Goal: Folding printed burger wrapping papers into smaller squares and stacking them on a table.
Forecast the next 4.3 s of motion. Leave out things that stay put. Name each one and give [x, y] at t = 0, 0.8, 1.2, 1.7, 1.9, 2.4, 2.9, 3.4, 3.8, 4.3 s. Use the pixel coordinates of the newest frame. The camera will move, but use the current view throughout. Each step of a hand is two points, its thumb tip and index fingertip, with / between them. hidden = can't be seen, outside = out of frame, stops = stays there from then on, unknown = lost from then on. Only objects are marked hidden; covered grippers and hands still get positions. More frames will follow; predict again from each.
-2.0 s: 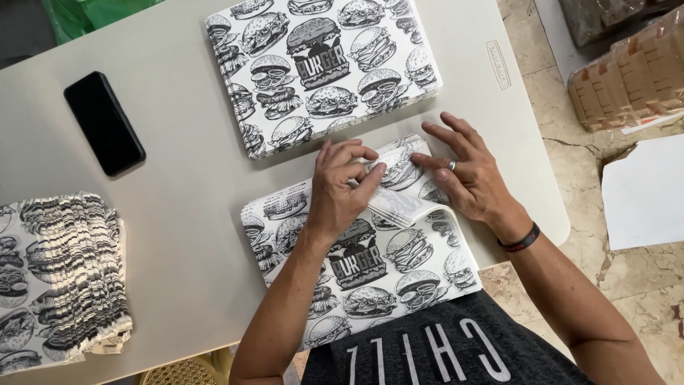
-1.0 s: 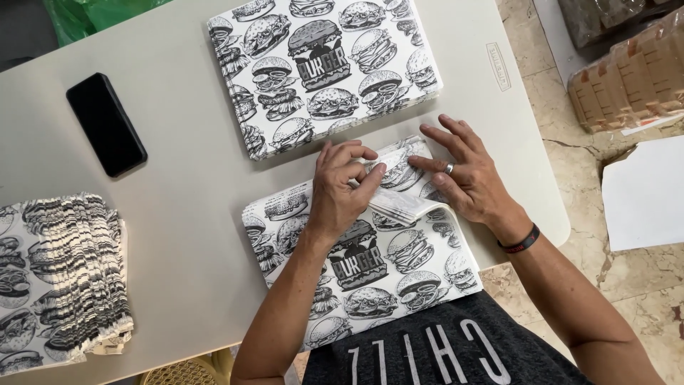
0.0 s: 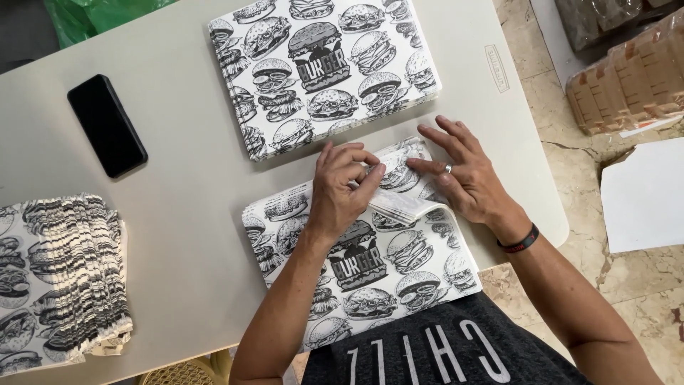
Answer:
bundle of burger-print wrapping papers: [360, 253] [363, 257] [361, 254] [359, 252] [360, 257] [360, 265] [352, 255] [349, 261] [366, 254] [356, 220]
left hand: [385, 168]/[364, 194] [201, 144]/[184, 132] [128, 134]/[73, 124] [141, 147]/[91, 135] [199, 214]/[176, 196] [276, 282]/[245, 254] [259, 290]/[263, 284] [239, 329]/[234, 311] [270, 311]/[254, 289] [270, 291]/[270, 286]
right hand: [441, 179]/[408, 160] [420, 198]/[424, 205] [430, 198]/[419, 195] [427, 207]/[418, 193] [422, 212]/[420, 202] [423, 217]/[418, 214] [435, 201]/[427, 173] [486, 232]/[484, 215] [490, 247]/[491, 228] [490, 200]/[484, 188]

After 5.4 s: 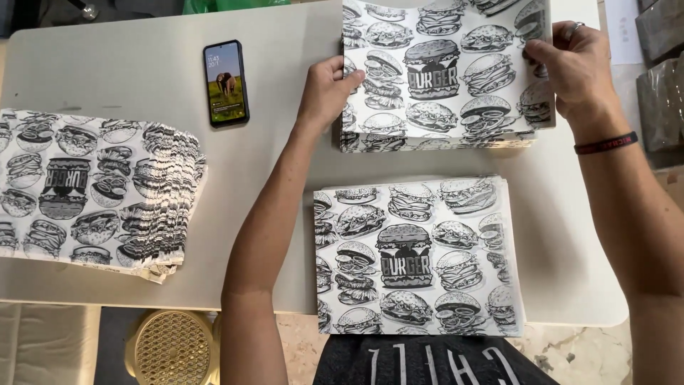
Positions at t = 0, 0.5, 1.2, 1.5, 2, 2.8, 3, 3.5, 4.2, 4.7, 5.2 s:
bundle of burger-print wrapping papers: [440, 68] [434, 77] [431, 80] [430, 80] [429, 79] [436, 78] stops
left hand: [364, 71]/[365, 66] [352, 92]/[353, 82] [353, 98]/[348, 79] [353, 98]/[345, 79] [353, 99]/[345, 81] [376, 155]/[353, 107] [372, 151]/[352, 110] [330, 161]/[335, 114] [349, 239]/[318, 211] [356, 237]/[330, 210] [356, 219]/[364, 185]
right hand: [525, 45]/[534, 40] [512, 64]/[511, 61] [530, 67]/[530, 54] [543, 70]/[532, 55] [534, 73]/[529, 55] [529, 145]/[537, 121] [525, 140]/[531, 126] [543, 151]/[553, 123] [509, 232]/[522, 206] [508, 236]/[517, 214] [510, 227]/[525, 199]

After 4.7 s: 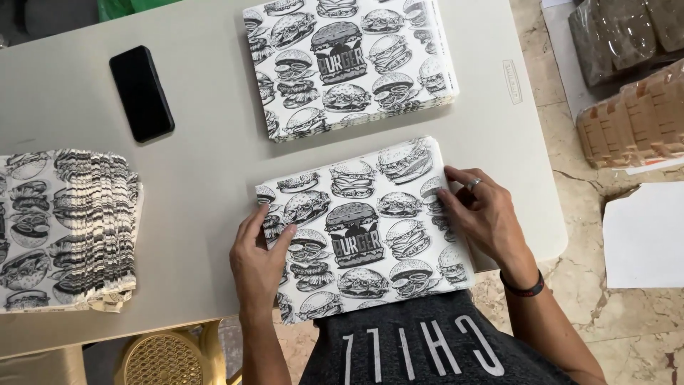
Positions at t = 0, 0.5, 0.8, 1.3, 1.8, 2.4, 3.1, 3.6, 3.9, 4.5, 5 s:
left hand: [293, 225]/[265, 204] [285, 207]/[283, 171] [400, 157]/[392, 140] [403, 159]/[393, 149] [403, 157]/[391, 152] [400, 157]/[397, 145] [393, 148]/[395, 175] [403, 162]/[404, 142] [398, 155]/[400, 139] [405, 160]/[405, 153] [397, 156]/[395, 181]
right hand: [439, 195]/[446, 171] [437, 185]/[448, 155] [426, 185]/[431, 156] [465, 157]/[471, 143] [438, 177]/[435, 149] [422, 185]/[421, 150] [459, 166]/[433, 147] [443, 177]/[418, 156] [464, 168]/[437, 143] [461, 173]/[430, 145] [457, 163]/[431, 145]

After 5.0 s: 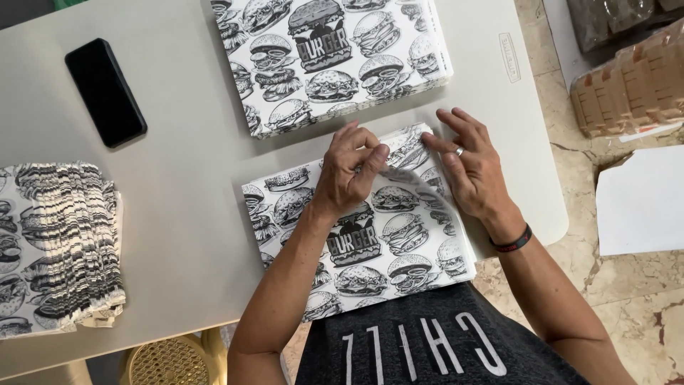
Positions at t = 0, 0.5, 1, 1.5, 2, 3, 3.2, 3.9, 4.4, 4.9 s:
left hand: [387, 152]/[386, 176] [394, 153]/[386, 157] [391, 145]/[382, 178] [393, 148]/[385, 166] [380, 142]/[382, 173] [382, 142]/[379, 176] [389, 141]/[382, 174] [378, 139]/[381, 165] [390, 142]/[378, 172] [388, 140]/[378, 177]

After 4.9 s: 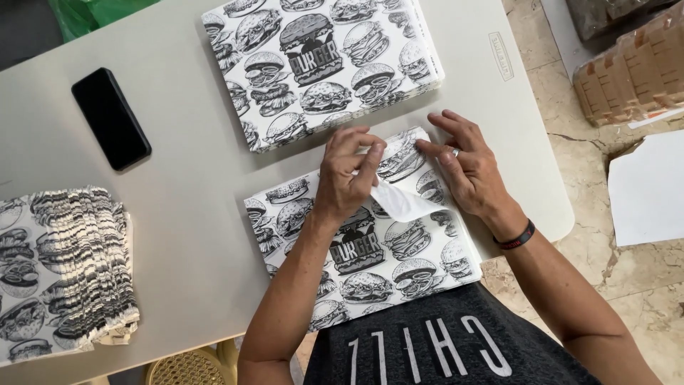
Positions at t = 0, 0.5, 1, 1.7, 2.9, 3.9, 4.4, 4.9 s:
left hand: [382, 147]/[375, 184] [387, 151]/[375, 177] [386, 150]/[375, 183] [384, 151]/[377, 168] [391, 154]/[378, 184] [388, 155]/[377, 182] [391, 157]/[377, 173] [388, 153]/[378, 180]

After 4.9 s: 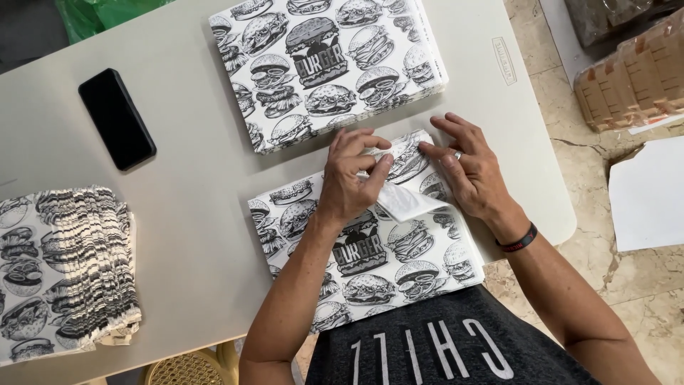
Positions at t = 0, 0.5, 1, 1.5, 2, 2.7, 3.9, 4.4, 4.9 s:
left hand: [391, 156]/[381, 182] [394, 159]/[377, 181] [391, 157]/[379, 187] [391, 160]/[380, 181] [390, 155]/[382, 174] [391, 158]/[383, 181] [391, 154]/[380, 178] [392, 156]/[378, 183] [397, 157]/[380, 168]

